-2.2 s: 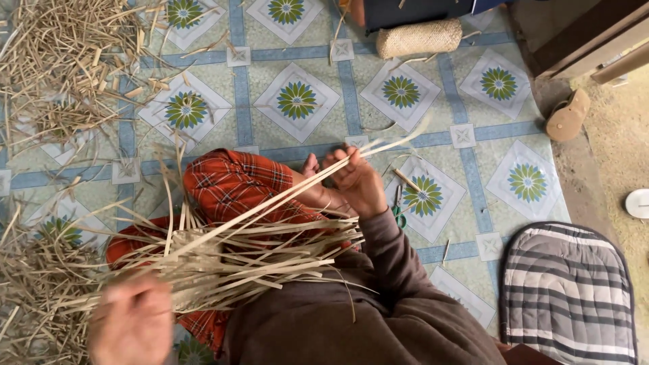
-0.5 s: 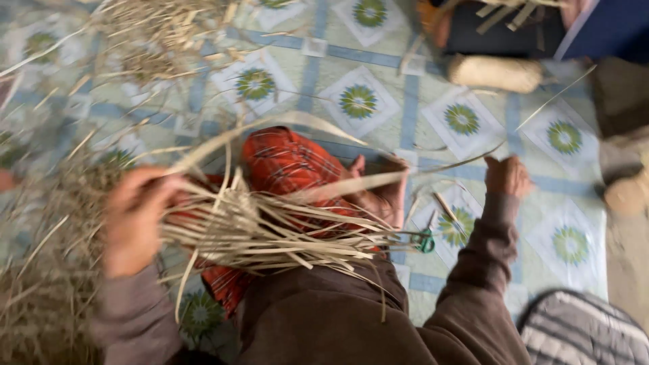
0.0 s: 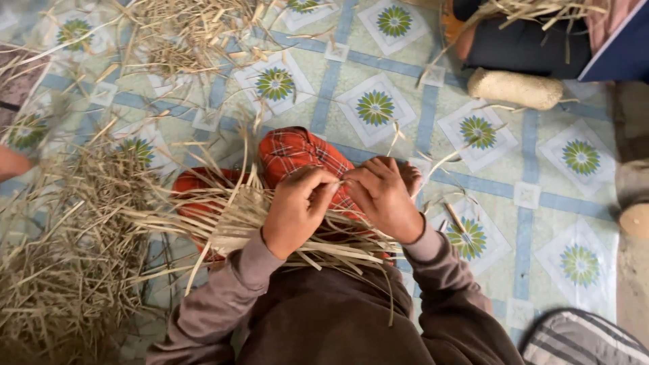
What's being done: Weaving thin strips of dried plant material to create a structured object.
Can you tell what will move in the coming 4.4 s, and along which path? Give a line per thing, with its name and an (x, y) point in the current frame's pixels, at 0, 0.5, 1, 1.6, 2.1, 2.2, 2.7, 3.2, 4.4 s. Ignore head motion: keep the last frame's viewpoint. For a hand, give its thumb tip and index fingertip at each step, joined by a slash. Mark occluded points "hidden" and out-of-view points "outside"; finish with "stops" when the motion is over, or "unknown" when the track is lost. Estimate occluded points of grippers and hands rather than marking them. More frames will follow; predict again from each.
long dried plant strip: (342, 182) (308, 233) (264, 209) (284, 195) (361, 206) (355, 209) (339, 214) (270, 196) (328, 160)
left hand: (337, 184)/(340, 183) (234, 176)/(236, 164) (114, 183)/(118, 180) (155, 158)/(152, 158) (331, 178)/(333, 180) (327, 178)/(328, 183) (232, 174)/(234, 177) (118, 172)/(123, 178) (296, 159)/(300, 158)
right hand: (347, 181)/(343, 177) (417, 146)/(412, 146) (464, 152)/(459, 155) (512, 132)/(514, 124) (354, 167)/(336, 164) (347, 170)/(337, 166) (425, 122)/(420, 125) (490, 146)/(483, 152) (360, 160)/(354, 167)

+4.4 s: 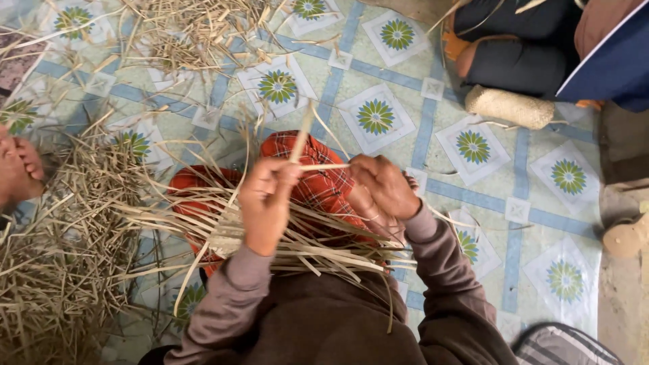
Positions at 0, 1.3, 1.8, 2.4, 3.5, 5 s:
long dried plant strip: (324, 166) hidden (374, 137) (426, 210) (406, 196) hidden
green-handled scissors: (428, 257) (428, 257) (434, 247) hidden (395, 231) (420, 253)
right hand: (356, 167)/(350, 174) (497, 217)/(492, 218) (427, 256)/(438, 252) (441, 242)/(445, 232) (387, 252)/(389, 219) (444, 194)/(441, 179)

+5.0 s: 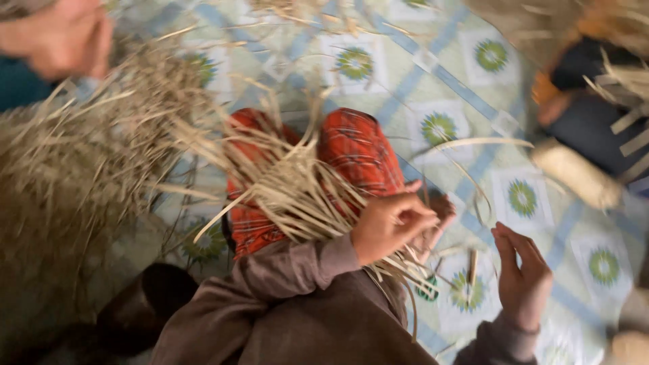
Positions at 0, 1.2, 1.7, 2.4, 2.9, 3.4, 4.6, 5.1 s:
partly woven basket with loose strands: (287, 182) (287, 182) (287, 182) (287, 182) (282, 192) (273, 200) (286, 187) (284, 192)
long dried plant strip: hidden (207, 242) (166, 318) (222, 327) outside stops
left hand: (429, 219)/(422, 221) outside unknown
right hand: (493, 248)/(496, 232) (419, 229)/(414, 226) (479, 226)/(471, 208) (361, 184)/(342, 157) (291, 176)/(281, 168) (259, 198)/(242, 194) (274, 156)/(277, 149) (269, 168)/(281, 173)

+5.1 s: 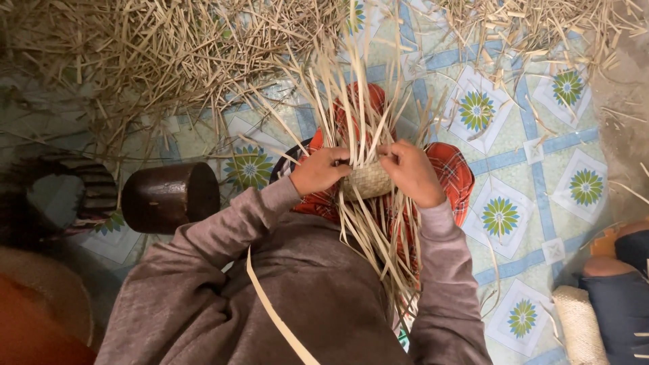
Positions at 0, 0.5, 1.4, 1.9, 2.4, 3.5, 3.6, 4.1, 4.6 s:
short dried plant strip: hidden hidden hidden hidden hidden hidden (329, 137) (16, 51) (56, 90)
left hand: (351, 169)/(353, 165) (349, 168)/(350, 171) (348, 172)/(361, 162) (348, 171)/(354, 166) (353, 167)/(354, 170) (345, 157)/(354, 138) (320, 137)/(333, 121) (20, 82)/(19, 88) (344, 151)/(343, 156)
right hand: (384, 155)/(389, 165) (380, 157)/(381, 155) (380, 160)/(378, 151) (371, 160)/(377, 155) (371, 158)/(371, 150) (359, 167)/(381, 177) (362, 168)/(371, 169) (369, 164)/(372, 160) (366, 168)/(371, 159)

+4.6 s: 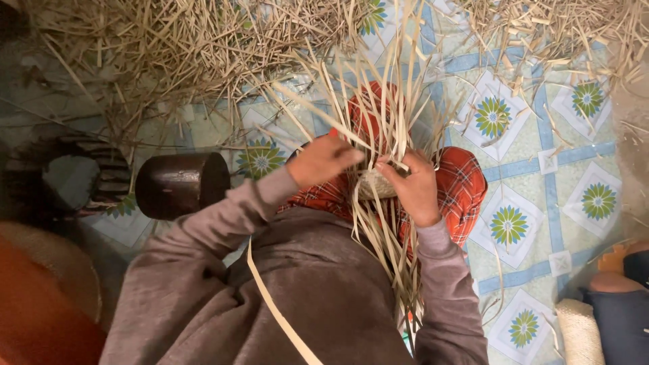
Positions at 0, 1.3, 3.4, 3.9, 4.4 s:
partly woven basket with loose strands: (375, 182) (381, 184) (419, 189) stops
long dried plant strip: (276, 312) (276, 312) (305, 212) (410, 161) (471, 159)
left hand: (356, 147)/(352, 153) (392, 167)/(400, 152) (421, 338)/(433, 341) (331, 139)/(330, 140) (240, 33)/(245, 39)
right hand: (377, 166)/(382, 157) (366, 199)/(367, 187) (477, 354)/(471, 337) (519, 196)/(522, 191) (567, 222)/(563, 218)

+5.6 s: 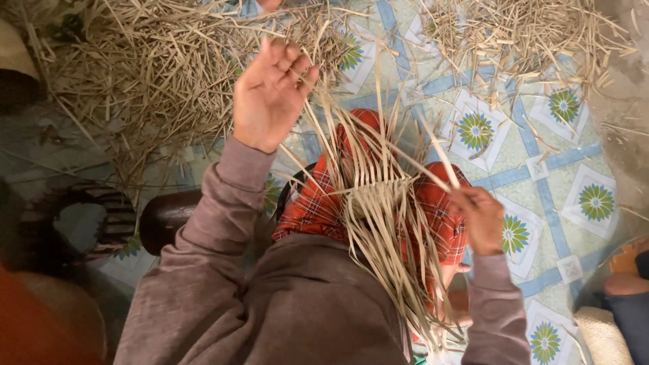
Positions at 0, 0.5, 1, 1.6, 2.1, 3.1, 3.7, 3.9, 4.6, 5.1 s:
partly woven basket with loose strands: (377, 201) (377, 201) (377, 201) (377, 201) (377, 201) (377, 201) (358, 195) (357, 193) (369, 190) (367, 196)
long dried plant strip: (406, 157) (425, 181) (413, 181) (422, 185) (433, 182) (356, 182) (374, 179) (372, 180) (379, 183) (465, 182)
left hand: (263, 44)/(272, 60) (352, 142)/(358, 137) (411, 187)/(420, 172) (417, 187)/(421, 173) (426, 179)/(433, 180) (266, 124)/(246, 126) (375, 177)/(349, 182) (374, 179)/(345, 183) (368, 188)/(342, 189) (350, 195)/(346, 195)
right hand: (453, 197)/(453, 192) (520, 216)/(517, 197) (413, 184)/(418, 182) (421, 192)/(428, 188) (443, 183)/(441, 177) (397, 178)/(396, 177) (382, 178)/(385, 178) (381, 178)/(383, 180) (394, 181)/(399, 180) (599, 169)/(597, 174)

